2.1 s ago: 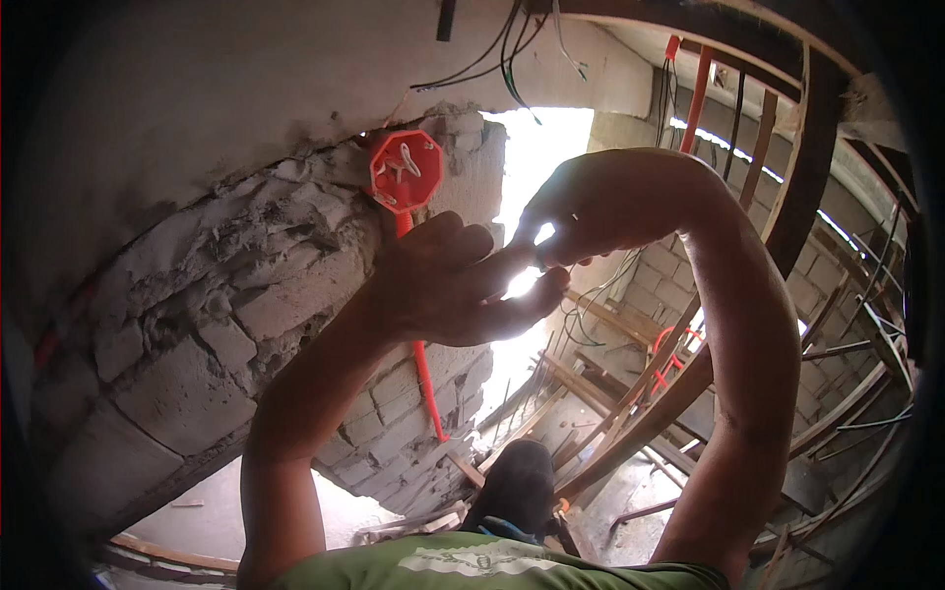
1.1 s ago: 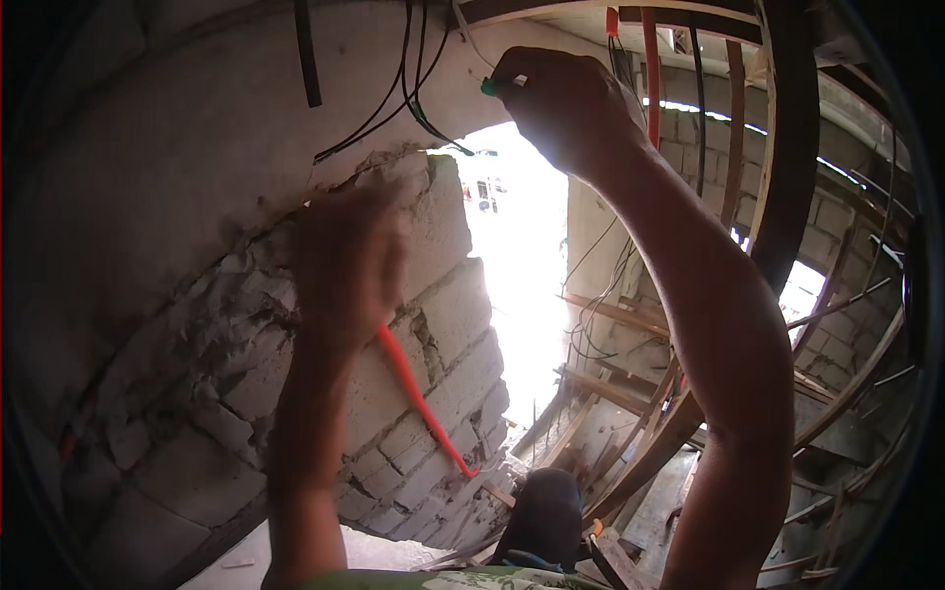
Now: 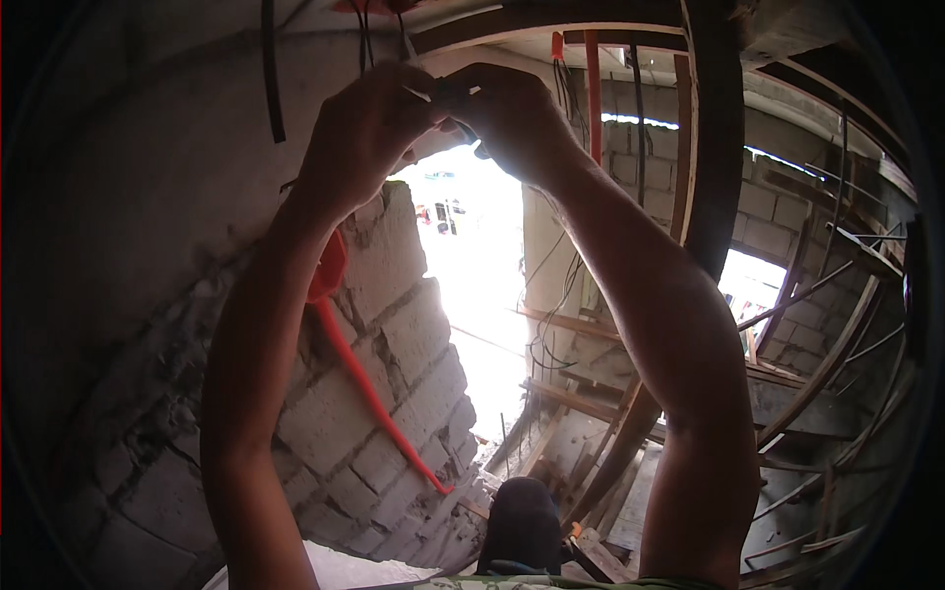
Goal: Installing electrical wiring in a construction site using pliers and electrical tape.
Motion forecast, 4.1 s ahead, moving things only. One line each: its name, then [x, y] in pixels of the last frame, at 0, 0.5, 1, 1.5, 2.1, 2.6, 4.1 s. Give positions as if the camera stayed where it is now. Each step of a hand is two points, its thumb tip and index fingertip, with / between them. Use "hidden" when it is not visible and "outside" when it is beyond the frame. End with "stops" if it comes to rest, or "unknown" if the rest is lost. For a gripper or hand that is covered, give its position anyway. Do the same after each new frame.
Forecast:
green electrical tape roll: [458, 112] [446, 124] [447, 126] [418, 104] [434, 105] [429, 107] [412, 133]
bundle of black and green wires: [406, 86] [388, 87] [388, 95] [375, 96] [384, 98] [378, 88] [363, 94]
left hand: [443, 111]/[433, 96] [424, 101]/[418, 91] [417, 97]/[421, 83] [408, 122]/[400, 103] [419, 106]/[421, 91] [401, 104]/[401, 96] [386, 117]/[385, 102]
right hand: [448, 101]/[444, 105] [436, 105]/[427, 111] [448, 92]/[446, 92] [442, 95]/[431, 57] [432, 124]/[466, 52] [445, 103]/[445, 69] [433, 66]/[440, 61]

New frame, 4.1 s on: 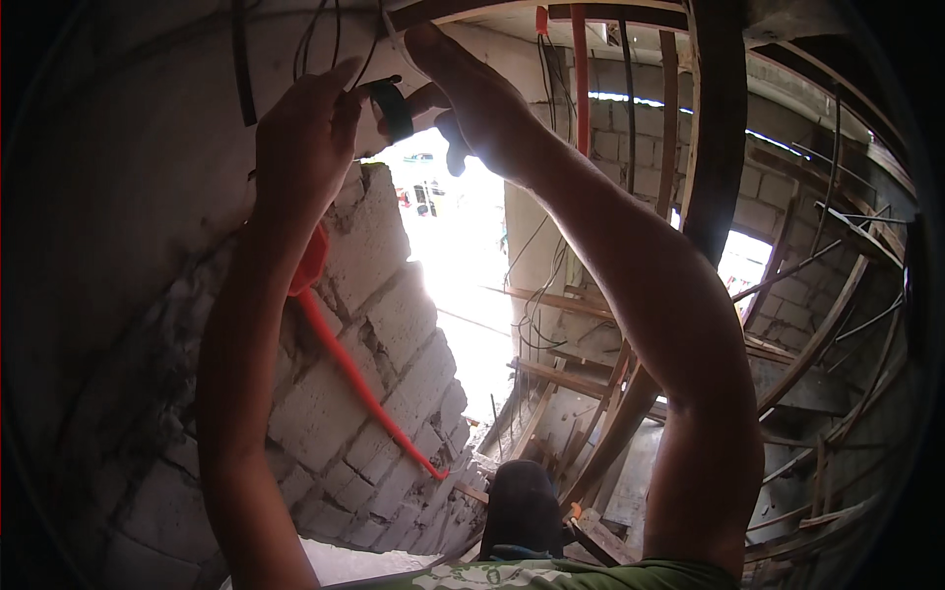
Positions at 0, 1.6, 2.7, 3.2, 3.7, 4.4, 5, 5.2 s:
green electrical tape roll: [390, 109] [410, 49] [407, 92] [414, 57] [420, 103] [435, 58] [422, 69] [410, 74]
bundle of black and green wires: [337, 71] [361, 68] [337, 58] [353, 68] [333, 68] [355, 53] [343, 56] [328, 46]
left hand: [362, 94]/[361, 79] [396, 98]/[396, 83] [380, 90]/[380, 74] [393, 106]/[395, 91] [375, 98]/[378, 78] [409, 93]/[417, 69] [398, 89]/[402, 74] [383, 70]/[384, 69]
right hand: [414, 36]/[418, 35] outside [431, 19]/[439, 39] [472, 21]/outside [450, 19]/[443, 39] [412, 94]/[453, 9] [408, 102]/[435, 18] [409, 109]/[431, 25]

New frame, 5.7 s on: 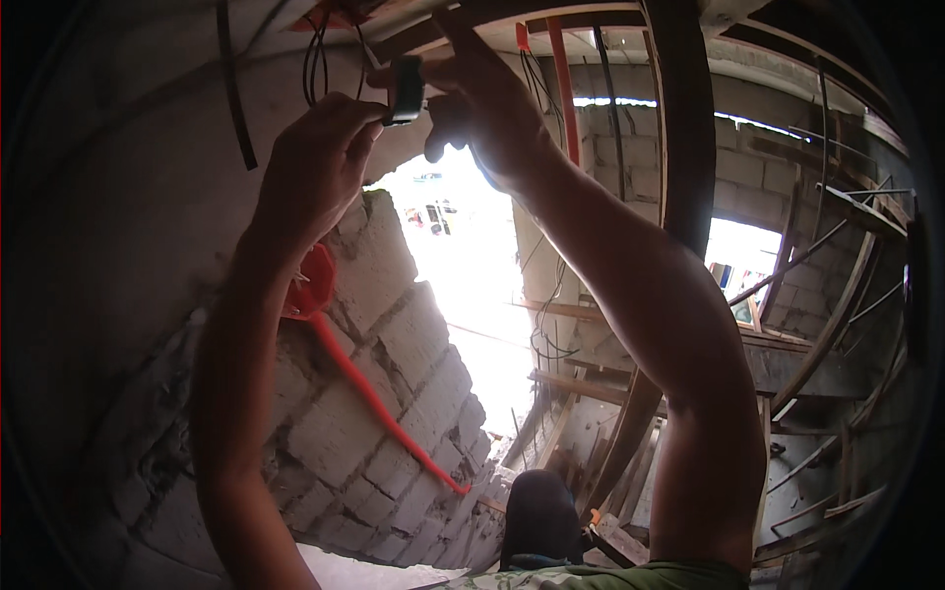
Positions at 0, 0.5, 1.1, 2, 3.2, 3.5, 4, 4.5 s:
green electrical tape roll: [405, 88] [391, 114] [387, 85] [395, 109] [393, 103] [411, 112] [398, 101] [428, 128]
bundle of black and green wires: [328, 94] [313, 81] [320, 93] [313, 79] [312, 75] [311, 85] [311, 76] [329, 82]
left hand: [373, 127]/[380, 111] [358, 101]/[352, 88] [369, 122]/[368, 110] [362, 106]/[360, 84] [368, 99]/[366, 96] [375, 107]/[372, 100] [365, 97]/[364, 90] [385, 113]/[382, 80]
right hand: [430, 87]/[420, 42] [413, 93]/[405, 76] [409, 93]/[403, 82] [414, 92]/[429, 77] [377, 138]/[407, 122] [399, 96]/[392, 87] [402, 99]/[411, 96] [411, 91]/[410, 90]

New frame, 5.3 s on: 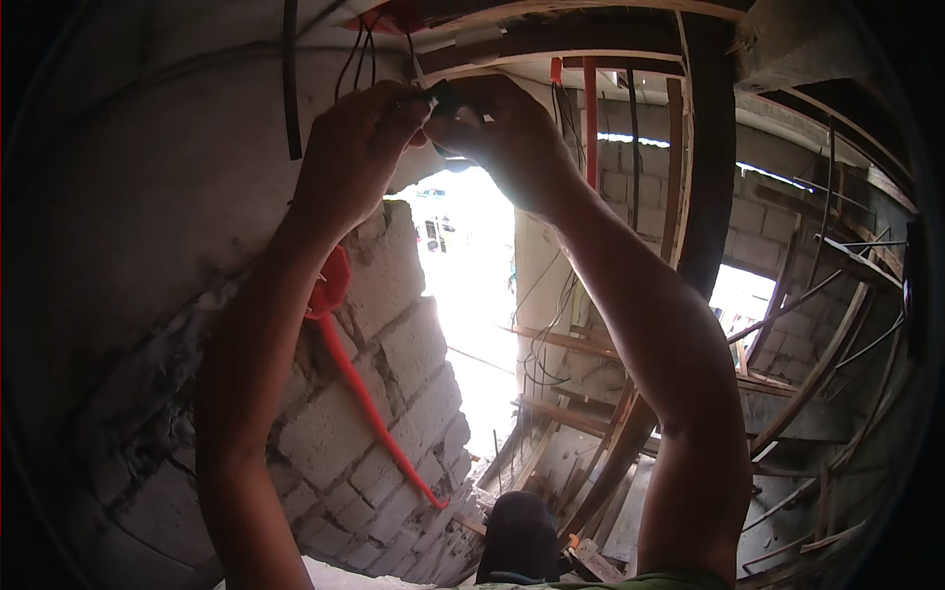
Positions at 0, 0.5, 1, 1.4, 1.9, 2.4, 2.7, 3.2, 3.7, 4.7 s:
green electrical tape roll: [449, 118] [451, 102] [465, 100] [441, 94] [419, 134] [431, 99] [433, 104] [423, 137] [431, 97] [438, 133]
bundle of black and green wires: [362, 83] [362, 86] [384, 96] [375, 84] [354, 92] [374, 91] [370, 94] [372, 97] [390, 103] [382, 112]
left hand: [425, 108]/[427, 108] [427, 104]/[424, 104] [440, 141]/[442, 127] [420, 109]/[420, 103] [410, 115]/[412, 105] [424, 140]/[427, 131] [414, 126]/[414, 122] [412, 144]/[416, 138] [416, 139]/[421, 133] [426, 156]/[429, 152]
right hand: [436, 124]/[453, 96] [459, 108]/[465, 110] [486, 70]/[449, 89] [446, 113]/[443, 110] [425, 150]/[418, 127] [468, 81]/[444, 66] [444, 124]/[441, 123] [434, 145]/[423, 129] [438, 133]/[428, 118] [447, 120]/[427, 106]

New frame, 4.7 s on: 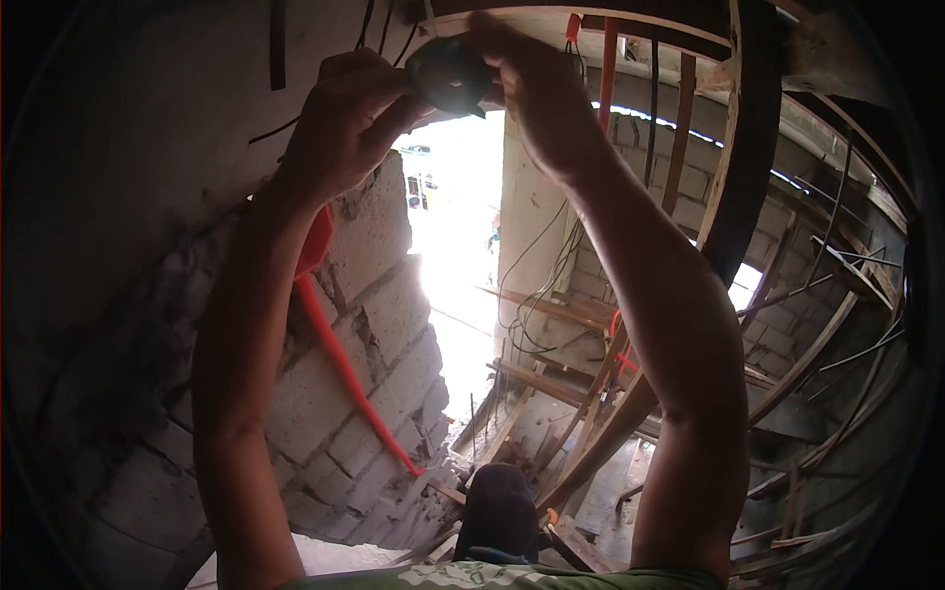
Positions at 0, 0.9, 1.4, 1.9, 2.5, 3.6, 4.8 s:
green electrical tape roll: [447, 75] [455, 51] [453, 33] [423, 76] [435, 52] [453, 55] [450, 19]
bundle of black and green wires: [384, 47] [389, 38] [383, 30] [360, 28] [372, 56] [390, 21] [385, 25]
left hand: [430, 100]/[434, 96] [447, 93]/[447, 86] [418, 58]/[425, 54] [403, 49]/[399, 47] [418, 107]/[420, 93] [422, 43]/[417, 47] [426, 55]/[435, 48]
right hand: [460, 60]/[437, 46] [469, 46]/[440, 38] [446, 58]/[443, 56] [428, 105]/[426, 90] [460, 26]/[432, 52] [438, 85]/[453, 75] [455, 51]/[444, 45]

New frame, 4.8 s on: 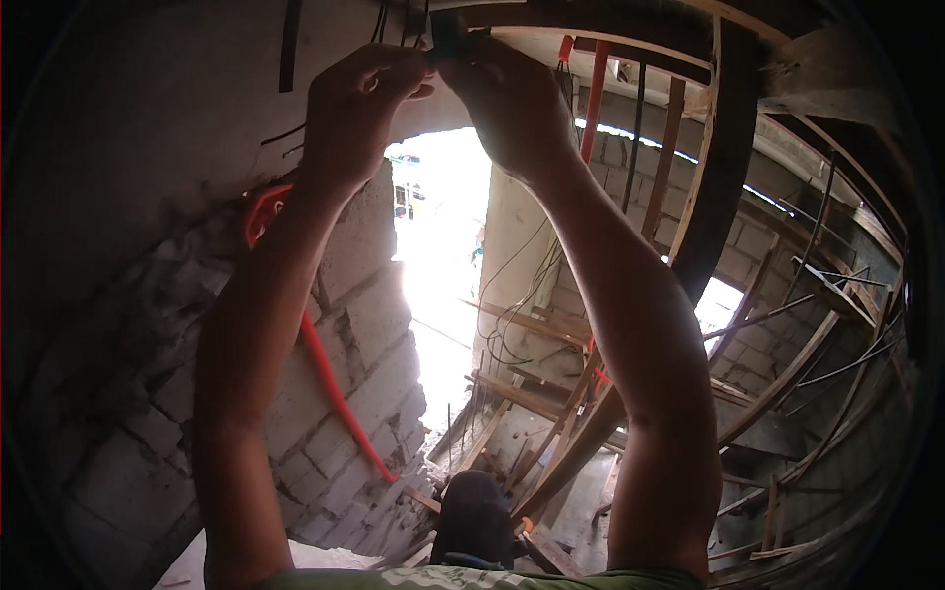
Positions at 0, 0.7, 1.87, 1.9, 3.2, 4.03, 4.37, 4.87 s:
green electrical tape roll: [447, 35] [425, 90] [441, 64] [438, 64] [447, 70] [441, 63] hidden hidden
bundle of black and green wires: [387, 37] [413, 51] [383, 27] [380, 26] [399, 20] hidden hidden hidden
left hand: [422, 68]/[431, 62] [407, 63]/[407, 55] [417, 54]/[417, 52] [412, 53]/[413, 51] [447, 91]/[461, 51] [439, 45]/[438, 47] [463, 37]/[449, 36] unknown
right hand: [449, 66]/[440, 59] [427, 120]/[431, 97] [427, 101]/[433, 83] [424, 106]/[429, 86] [495, 21]/[437, 89] [422, 80]/[426, 79] [416, 79]/[422, 59] [418, 95]/[418, 81]

